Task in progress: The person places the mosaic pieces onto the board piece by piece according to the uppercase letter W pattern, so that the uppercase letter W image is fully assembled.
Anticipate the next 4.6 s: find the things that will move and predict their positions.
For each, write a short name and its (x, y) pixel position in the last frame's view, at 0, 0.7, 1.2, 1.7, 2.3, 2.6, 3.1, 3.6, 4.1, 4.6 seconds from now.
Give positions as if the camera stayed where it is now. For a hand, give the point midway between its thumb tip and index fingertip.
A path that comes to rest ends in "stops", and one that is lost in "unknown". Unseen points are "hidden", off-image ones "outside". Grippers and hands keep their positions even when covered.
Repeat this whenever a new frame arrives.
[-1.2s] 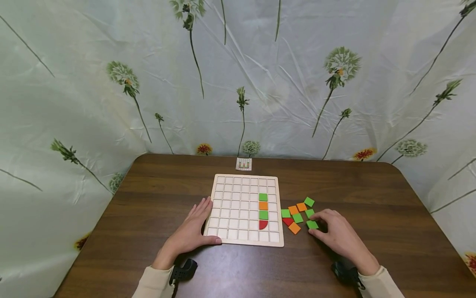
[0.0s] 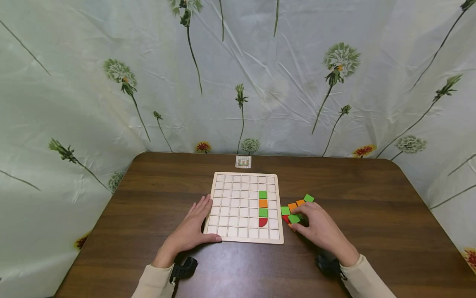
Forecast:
green square tile: (294, 219) (276, 219) (264, 220) (256, 221) stops
right hand: (290, 222) (271, 223) (260, 224) (253, 224) (252, 225) (253, 224) (253, 223) (254, 223) (274, 222) (292, 218)

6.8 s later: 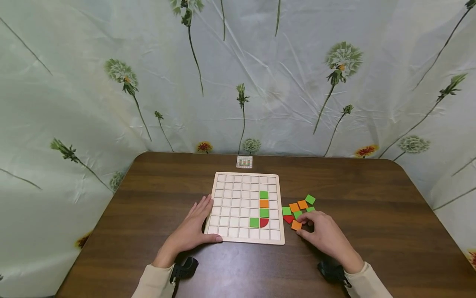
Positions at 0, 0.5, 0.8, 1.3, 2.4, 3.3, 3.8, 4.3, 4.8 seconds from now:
orange square tile: (296, 225) (295, 223) (291, 222) (283, 220) (261, 218) (246, 221) stops
right hand: (296, 229) (294, 227) (291, 226) (282, 224) (260, 222) (245, 224) stops

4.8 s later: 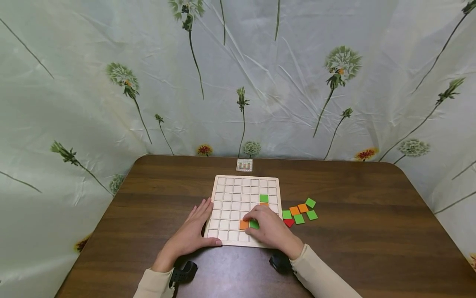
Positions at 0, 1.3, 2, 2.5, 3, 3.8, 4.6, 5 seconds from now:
green square tile: (312, 215) hidden (311, 215) (312, 215) (312, 216) (307, 215) (285, 214) (275, 216)
right hand: (242, 227) (294, 218) (311, 215) (312, 217) (312, 218) (309, 218) (285, 217) (273, 219)

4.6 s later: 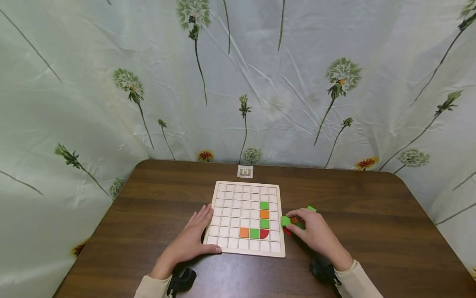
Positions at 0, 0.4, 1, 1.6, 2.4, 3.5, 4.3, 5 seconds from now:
green square tile: (286, 221) (275, 222) (261, 221) (254, 220) (246, 221) stops
right hand: (285, 224) (274, 225) (260, 225) (252, 223) (245, 223) (243, 224) (265, 217) (293, 214)

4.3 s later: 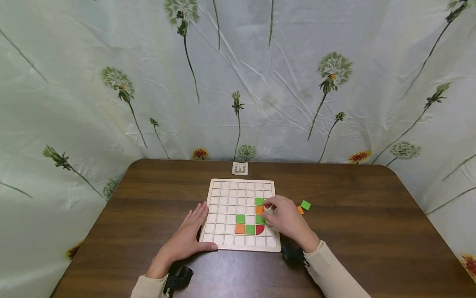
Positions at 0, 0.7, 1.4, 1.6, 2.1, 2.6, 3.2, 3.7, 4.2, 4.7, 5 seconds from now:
orange square tile: (300, 210) (300, 210) (298, 211) (298, 211) (298, 211) (298, 209) (291, 206) (283, 206) (271, 206) (260, 206) (254, 207)
right hand: (260, 213) (288, 209) (296, 210) (297, 211) (297, 213) (297, 212) (291, 209) (283, 209) (269, 208) (258, 209) (251, 210)

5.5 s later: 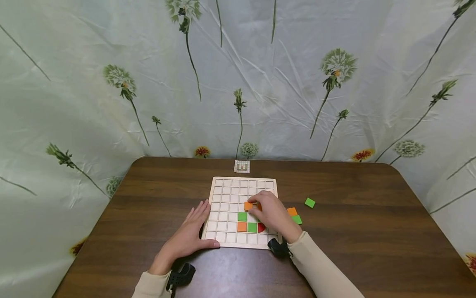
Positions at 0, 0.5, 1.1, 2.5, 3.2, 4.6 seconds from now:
right hand: (246, 208) (242, 207) (240, 208) (266, 207) (290, 213) (297, 224)

